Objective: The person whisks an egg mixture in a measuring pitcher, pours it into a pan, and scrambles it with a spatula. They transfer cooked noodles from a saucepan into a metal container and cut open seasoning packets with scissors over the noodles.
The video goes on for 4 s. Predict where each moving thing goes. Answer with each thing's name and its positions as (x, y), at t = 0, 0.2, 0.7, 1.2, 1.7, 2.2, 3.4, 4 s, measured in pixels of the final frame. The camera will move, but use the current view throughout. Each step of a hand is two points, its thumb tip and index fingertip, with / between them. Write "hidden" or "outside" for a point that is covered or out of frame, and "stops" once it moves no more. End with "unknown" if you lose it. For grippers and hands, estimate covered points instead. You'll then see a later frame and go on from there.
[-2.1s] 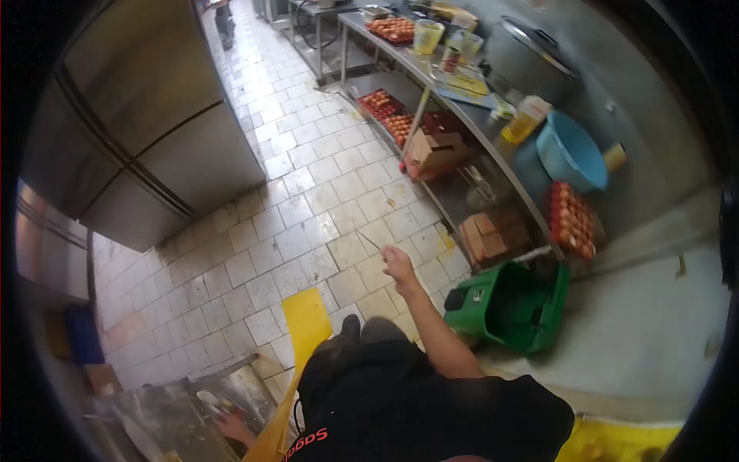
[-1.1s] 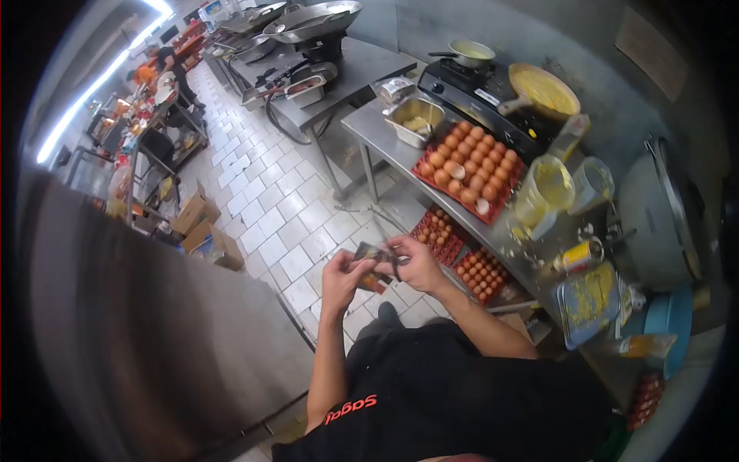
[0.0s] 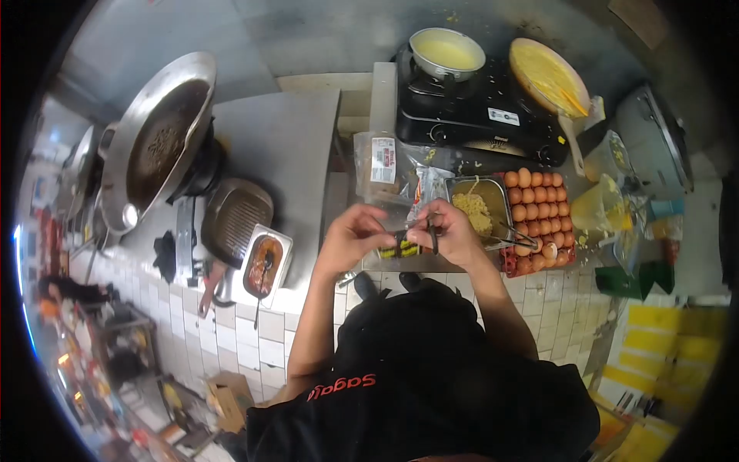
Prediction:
black-handled scissors: (433, 231) (434, 212) (411, 236) (411, 224) (420, 231) (439, 211) stops
silver and black seasoning packet: (398, 245) (400, 223) (402, 207) (404, 219) (413, 199) (476, 210) (468, 212) (466, 205)
left hand: (390, 244)/(385, 220) (388, 224)/(389, 208) (403, 214)/(397, 194) (404, 227)/(405, 203) (413, 206)/(414, 184) (472, 208)/(490, 192) (474, 208)/(478, 204) (468, 199)/(462, 197)
right hand: (413, 235)/(420, 217) (412, 225)/(425, 214) (401, 260)/(421, 244) (406, 245)/(422, 237) (418, 235)/(432, 228) (500, 212)/(501, 207) (493, 213)/(494, 204) (481, 203)/(479, 204)

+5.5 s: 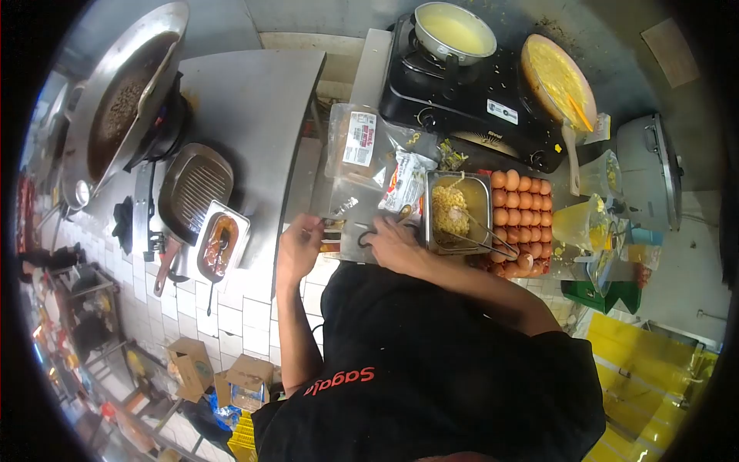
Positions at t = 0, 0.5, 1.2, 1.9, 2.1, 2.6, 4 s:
black-handled scissors: (369, 237) (373, 242) (400, 242) (447, 226) (465, 214) (480, 236) (436, 178)
clear sachet of oil and sauces: (331, 234) (345, 205) (349, 209) (401, 213) (431, 229) (442, 197) (413, 175)
left hand: (320, 228)/(318, 224) (336, 197)/(335, 198) (350, 194)/(347, 195) (398, 209)/(401, 202) (429, 220)/(432, 200) (428, 184)/(432, 178) (407, 165)/(409, 162)
right hand: (375, 246)/(376, 236) (376, 241)/(394, 222) (404, 262)/(409, 243) (431, 256)/(447, 233) (446, 230)/(463, 209) (463, 274)/(479, 229) (451, 192)/(445, 173)

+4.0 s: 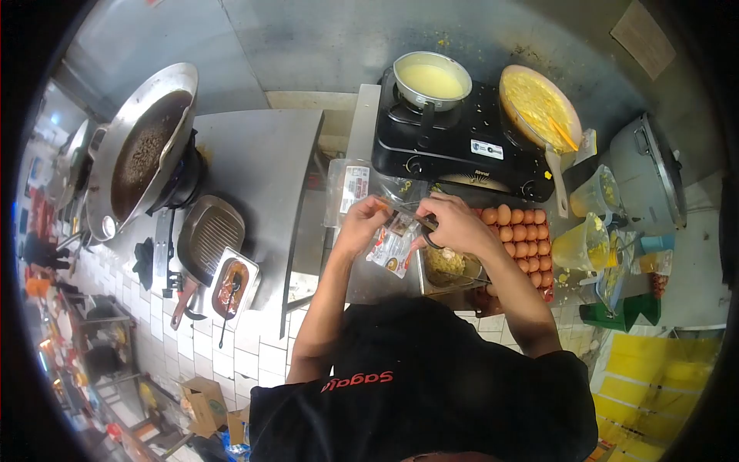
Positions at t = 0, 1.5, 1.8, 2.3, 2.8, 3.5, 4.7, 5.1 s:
black-handled scissors: (418, 221) (390, 253) stops
clear sachet of oil and sauces: (396, 221) (409, 231) (447, 265) (442, 271) (455, 261) (455, 257) (413, 194) (391, 194)
left hand: (391, 211)/(393, 209) (390, 232)/(395, 228) (445, 256)/(443, 250) (446, 266)/(441, 261) (450, 271)/(451, 271) (450, 271)/(453, 271) (386, 247)/(371, 239) (385, 254)/(372, 243)
right hand: (431, 232)/(424, 215) (407, 276)/(404, 260) (458, 274)/(452, 272) (457, 272)/(453, 272) (455, 270)/(452, 273) (454, 262)/(452, 264) (419, 203)/(422, 198) (399, 229)/(400, 224)

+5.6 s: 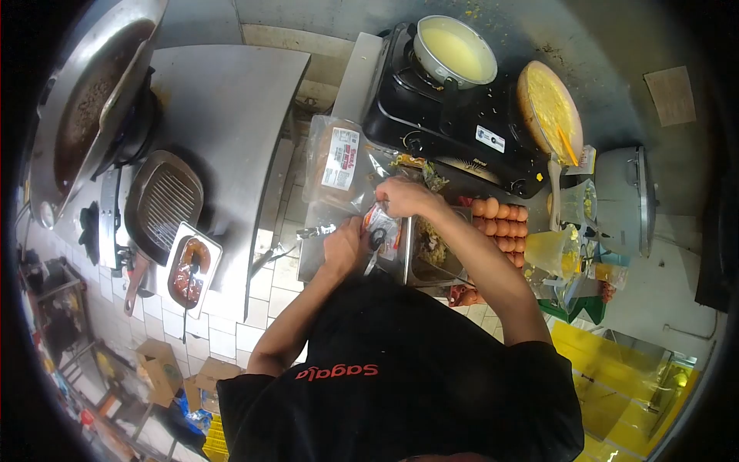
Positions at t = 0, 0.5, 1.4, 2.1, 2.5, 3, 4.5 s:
black-handled scissors: (375, 245) (375, 245) (375, 245) (355, 264) (379, 285) (347, 254) (433, 226)
clear sachet of oil and sauces: (383, 169) (394, 169) (326, 207) (307, 233) (302, 224) (319, 211) (369, 221)
left hand: (366, 233)/(359, 227) (368, 233)/(356, 224) (334, 205)/(328, 196) (305, 245)/(299, 219) (288, 229)/(289, 211) (311, 210)/(315, 202) (370, 223)/(372, 208)
right hand: (390, 209)/(384, 204) (407, 178)/(415, 172) (386, 249)/(386, 227) (380, 275)/(373, 262) (391, 296)/(383, 276) (356, 267)/(355, 253) (440, 251)/(438, 230)

